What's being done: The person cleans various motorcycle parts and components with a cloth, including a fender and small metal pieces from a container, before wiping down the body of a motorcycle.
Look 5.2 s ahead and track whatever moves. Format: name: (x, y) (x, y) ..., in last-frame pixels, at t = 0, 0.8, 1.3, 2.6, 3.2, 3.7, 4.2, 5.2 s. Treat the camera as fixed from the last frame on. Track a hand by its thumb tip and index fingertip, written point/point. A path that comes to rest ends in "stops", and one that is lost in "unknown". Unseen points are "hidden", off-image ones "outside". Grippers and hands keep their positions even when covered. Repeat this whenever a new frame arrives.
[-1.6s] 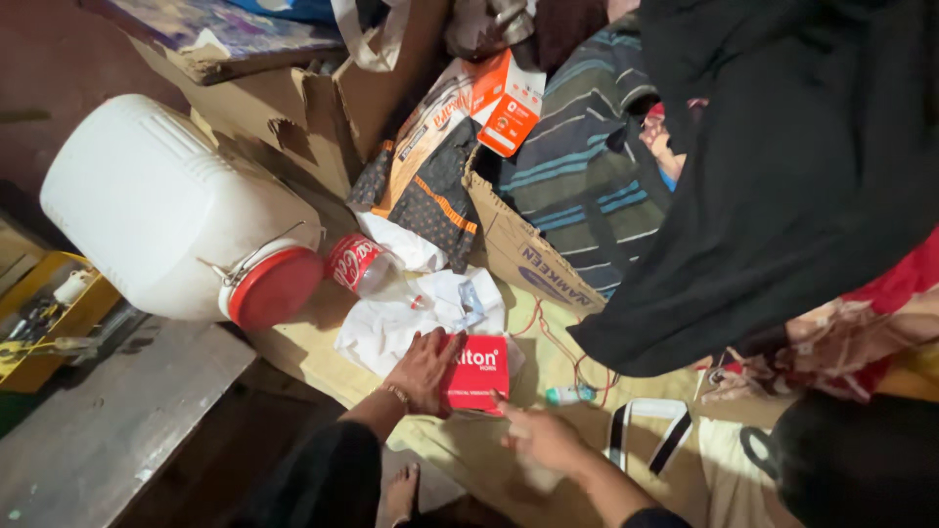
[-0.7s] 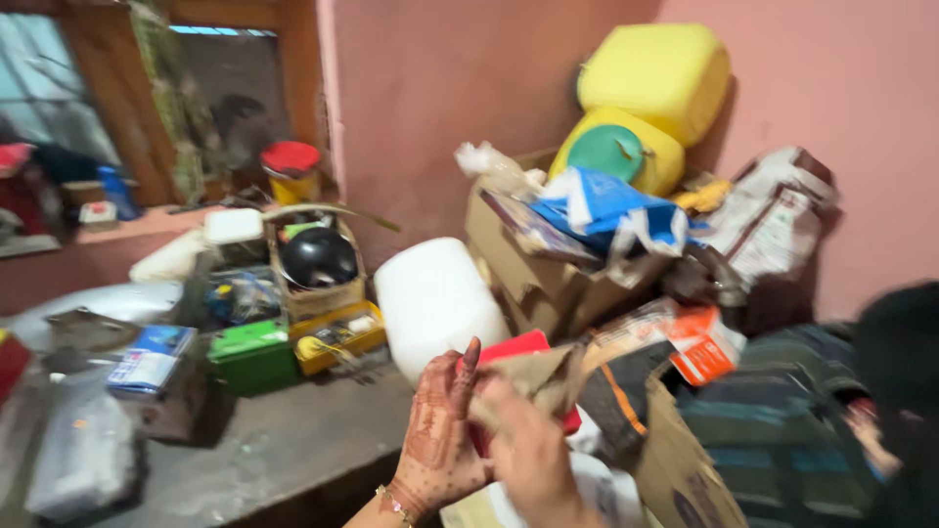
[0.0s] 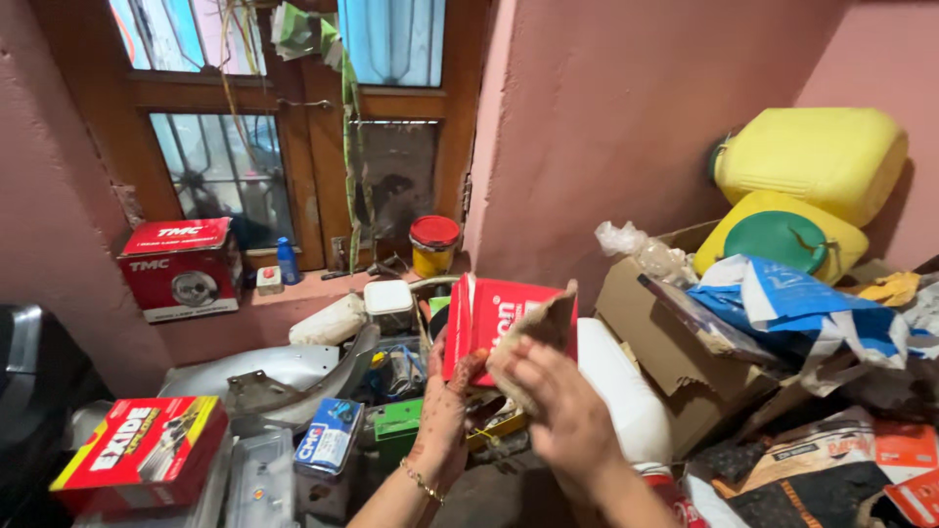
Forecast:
red Kiton horn box: (506, 329) (441, 367) (384, 345) (427, 453) (394, 483) (385, 486) stops
beige cleaning cloth: (534, 340) (513, 292) (454, 344) (507, 481) (506, 520) outside outside outside
left hand: (475, 352)/(455, 329) (367, 384)/(416, 363) (347, 383)/(405, 368) outside/(441, 452) outside/(424, 526) outside outside outside
right hand: (543, 413)/(511, 359) (517, 304)/(504, 286) (472, 364)/(473, 319) (490, 454)/(488, 436) (504, 486)/(510, 466) outside outside outside

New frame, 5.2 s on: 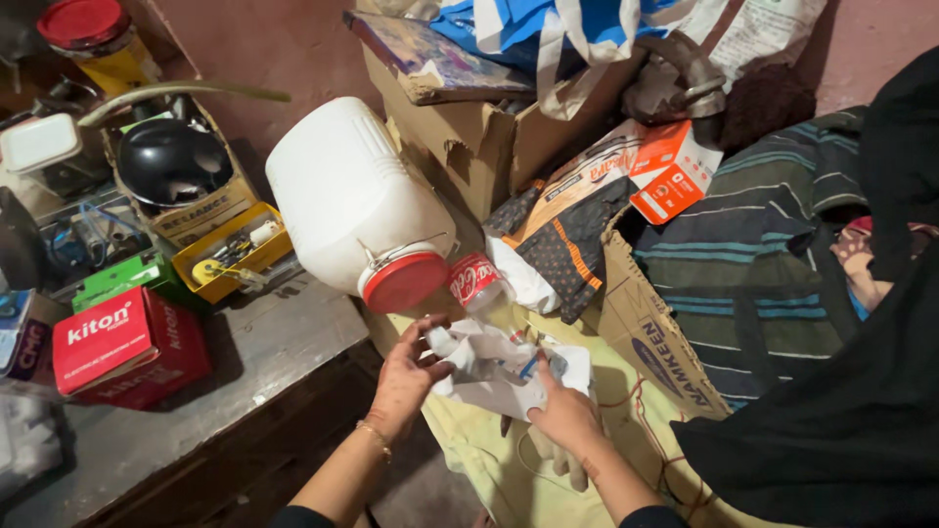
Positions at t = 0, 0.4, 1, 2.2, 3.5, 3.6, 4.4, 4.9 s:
beige cleaning cloth: (558, 452) (545, 450) hidden hidden (462, 333) (422, 317) (123, 319) outside
white plastic bag: (506, 370) (502, 373) (477, 345) (488, 349) (340, 321) (340, 321) hidden hidden
small glass bulb: hidden hidden hidden hidden (438, 287) (389, 271) (85, 325) outside
metal bulb socket with wire: hidden hidden hidden hidden (403, 279) (348, 264) (70, 332) outside
left hand: (447, 362)/(446, 321) (446, 344)/(449, 331) (397, 360)/(370, 289) (420, 366)/(415, 311) (383, 296)/(376, 269) (340, 286)/(348, 261) (43, 350)/(74, 328) outside
right hand: (536, 411)/(546, 360) (525, 391)/(530, 396) (526, 354)/(529, 354) (493, 375)/(494, 372) (445, 300)/(439, 272) (401, 284)/(397, 247) (124, 318)/(90, 286) outside

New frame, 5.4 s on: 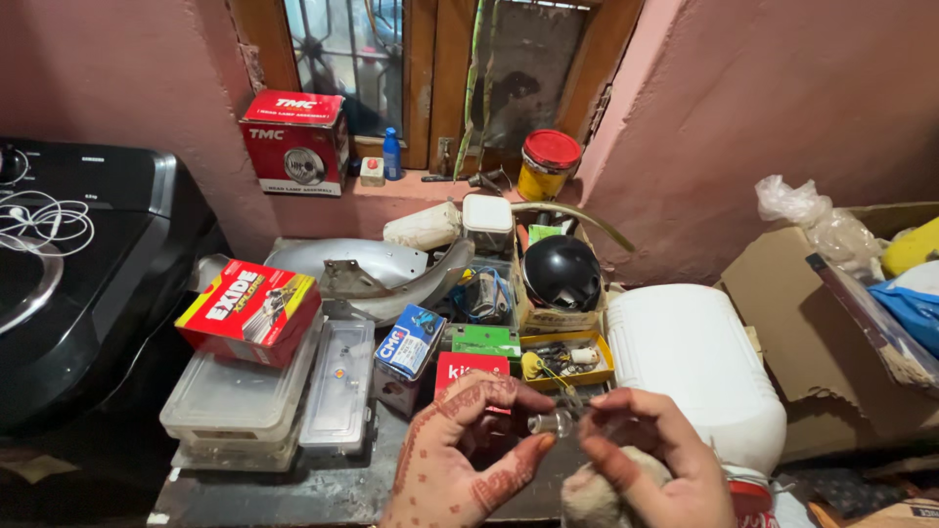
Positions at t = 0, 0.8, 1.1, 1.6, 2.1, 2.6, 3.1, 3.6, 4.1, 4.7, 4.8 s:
beige cleaning cloth: (605, 493) (564, 480) (544, 493) (577, 499) (546, 501) (561, 504) (576, 523) (628, 526) outside outside outside
small glass bulb: (563, 424) (556, 414) (547, 419) (553, 422) (550, 428) (564, 420) (600, 448) (642, 433) (586, 468) hidden hidden
metal bulb socket with wire: (541, 424) (536, 412) (527, 414) (530, 424) (529, 430) (522, 427) (535, 452) (504, 435) (558, 468) (660, 525) outside
left hand: (544, 451)/(537, 412) (525, 435)/(528, 395) (516, 438)/(523, 396) (520, 444)/(523, 406) (529, 456)/(528, 421) (516, 455)/(512, 412) (519, 475)/(527, 430) (498, 458)/(508, 422) (544, 484)/(551, 451) outside/(669, 511) outside
right hand: (590, 449)/(591, 407) (567, 438)/(567, 400) (558, 417)/(548, 420) (575, 394)/(559, 446) (565, 406)/(553, 423) (582, 429)/(568, 412) (608, 470)/(601, 430) (662, 452)/(644, 410) (602, 487)/(590, 450) outside outside

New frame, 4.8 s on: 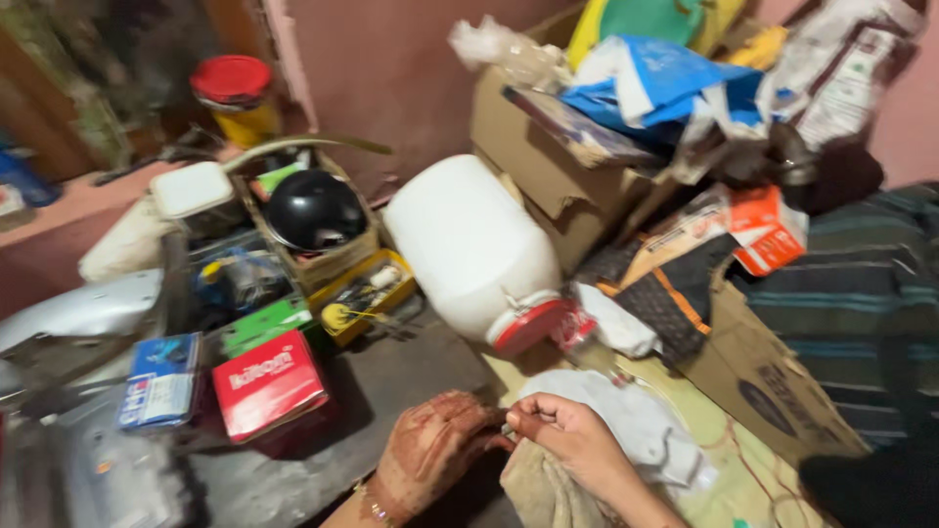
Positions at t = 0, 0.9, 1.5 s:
beige cleaning cloth: (546, 490) (632, 491) (656, 521)
white plastic bag: (622, 422) (606, 417) (650, 430)
left hand: (504, 445)/(496, 405) (591, 427)/(584, 446) (646, 445)/(640, 464)
right hand: (520, 420)/(515, 429) (624, 420)/(623, 422) (651, 431)/(653, 425)

